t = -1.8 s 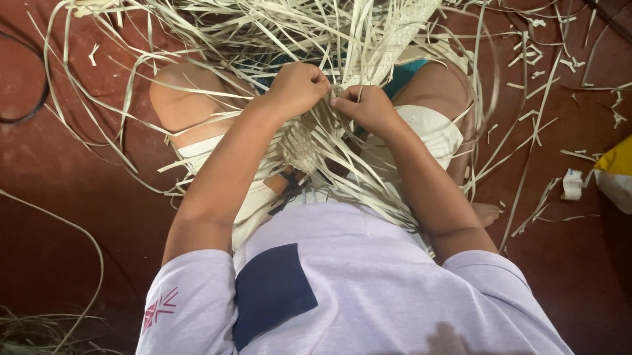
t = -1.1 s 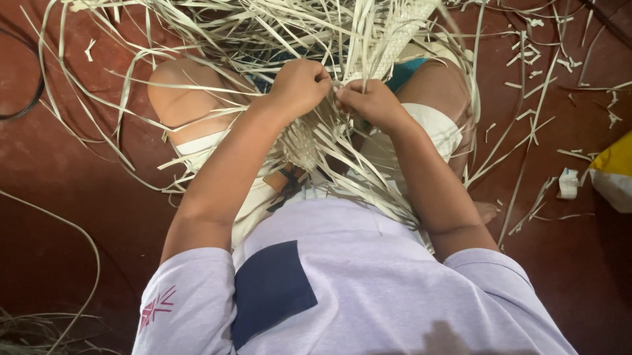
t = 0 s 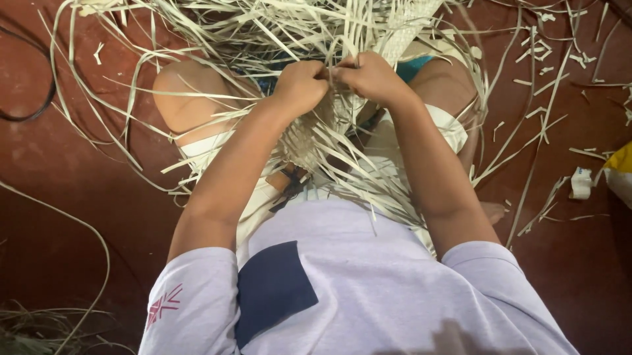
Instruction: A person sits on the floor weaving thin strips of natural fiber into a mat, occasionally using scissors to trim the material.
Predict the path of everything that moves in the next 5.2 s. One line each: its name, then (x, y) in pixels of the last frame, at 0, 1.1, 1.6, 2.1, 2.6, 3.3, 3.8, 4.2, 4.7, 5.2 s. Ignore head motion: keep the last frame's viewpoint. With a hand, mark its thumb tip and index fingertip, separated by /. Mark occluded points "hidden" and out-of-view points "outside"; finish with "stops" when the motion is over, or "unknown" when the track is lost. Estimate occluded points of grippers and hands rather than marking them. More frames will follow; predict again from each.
left hand: (322, 86)/(322, 88) (335, 78)/(325, 84) (335, 80)/(325, 89) (336, 79)/(326, 81) (338, 75)/(333, 81) (336, 78)/(328, 84) (340, 72)/(335, 77) (326, 1)/(319, 18) (311, 89)/(307, 93) (308, 89)/(302, 93)
right hand: (337, 74)/(339, 84) (343, 107)/(357, 118) (352, 56)/(353, 67) (349, 71)/(349, 73) (353, 83)/(353, 77) (441, 31)/(428, 56) (346, 86)/(358, 57) (356, 170)/(359, 157) (339, 79)/(336, 79) (321, 82)/(327, 89)

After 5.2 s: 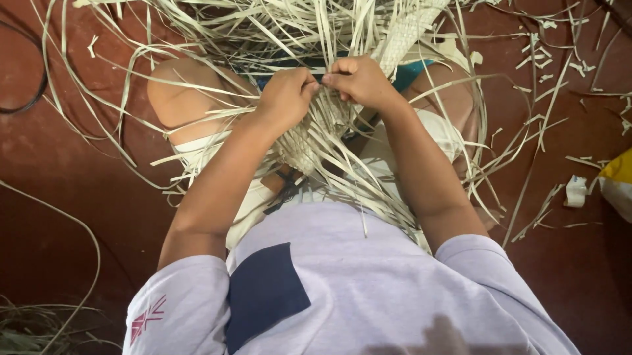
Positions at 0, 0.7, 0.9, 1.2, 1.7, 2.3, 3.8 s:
left hand: (313, 87)/(307, 91) (311, 87)/(306, 90) (313, 73)/(312, 81) (330, 74)/(315, 85) (333, 78)/(319, 70) (358, 91)/(356, 86) (323, 80)/(320, 79)
right hand: (326, 81)/(332, 87) (327, 81)/(329, 88) (354, 57)/(349, 58) (353, 74)/(345, 72) (343, 58)/(352, 67) (354, 50)/(342, 46) (334, 73)/(337, 77)

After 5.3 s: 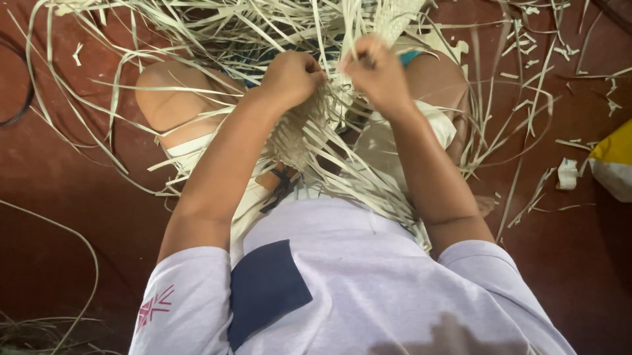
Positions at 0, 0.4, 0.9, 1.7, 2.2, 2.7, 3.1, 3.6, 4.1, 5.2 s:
right hand: (343, 64)/(351, 65) (333, 91)/(334, 93) (342, 26)/(349, 17) (330, 90)/(331, 89) (333, 89)/(338, 90) (342, 50)/(347, 51) (340, 68)/(344, 64) (338, 90)/(344, 84) (465, 17)/(432, 15) (368, 97)/(371, 82)

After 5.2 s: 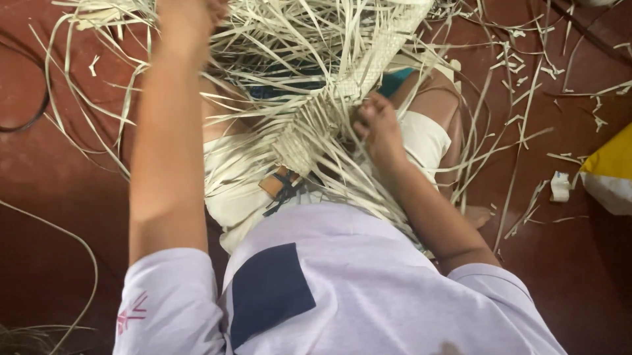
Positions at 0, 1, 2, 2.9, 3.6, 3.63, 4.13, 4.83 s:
woven fiber mat with loose strip ends: (344, 93) (340, 99) (319, 109) (333, 125) (329, 121) (329, 121) (333, 120) (326, 121)
right hand: (368, 110)/(371, 96) (371, 69)/(363, 69) (368, 90)/(377, 45) (413, 148)/(392, 135) (399, 85)/(393, 87) (399, 87)/(392, 88) (506, 130)/(502, 123) (529, 188)/(562, 188)

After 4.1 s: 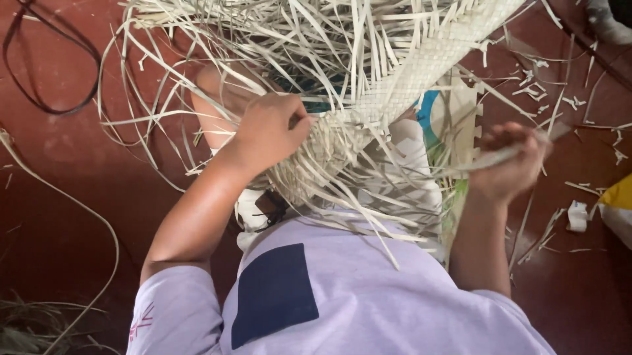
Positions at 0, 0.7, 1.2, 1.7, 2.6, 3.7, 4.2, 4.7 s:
left hand: (305, 121)/(297, 121) (293, 117)/(295, 117) (291, 124)/(295, 114) (295, 123)/(299, 118) (292, 117)/(296, 110) (308, 105)/(308, 114) (330, 126)/(328, 123) (337, 131)/(336, 129)
right hand: (537, 139)/(533, 131) (558, 199)/(598, 201) (521, 137)/(523, 129) (434, 106)/(444, 100) (553, 174)/(551, 158) (409, 215)/(395, 195) (419, 85)/(416, 85) (425, 68)/(406, 65)

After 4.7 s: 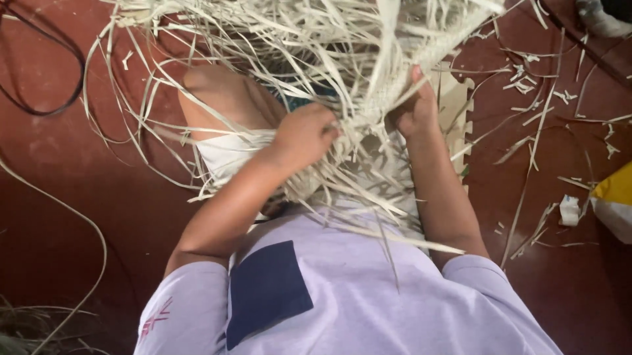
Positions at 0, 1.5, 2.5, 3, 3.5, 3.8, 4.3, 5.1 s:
woven fiber mat with loose strip ends: (359, 120) (350, 118) (344, 121) (341, 121) stops
left hand: (334, 131)/(332, 129) (311, 109)/(307, 123) (322, 116)/(322, 112) (314, 117)/(315, 115) (317, 117)/(317, 116) (316, 116)/(316, 113) (311, 114)/(310, 114) (305, 114)/(305, 114)
right hand: (419, 68)/(400, 65) (415, 79)/(427, 79) (335, 109)/(339, 104) (329, 123)/(325, 112) (330, 110)/(327, 108) (327, 108)/(324, 101) (319, 104)/(328, 103) (319, 111)/(312, 110)

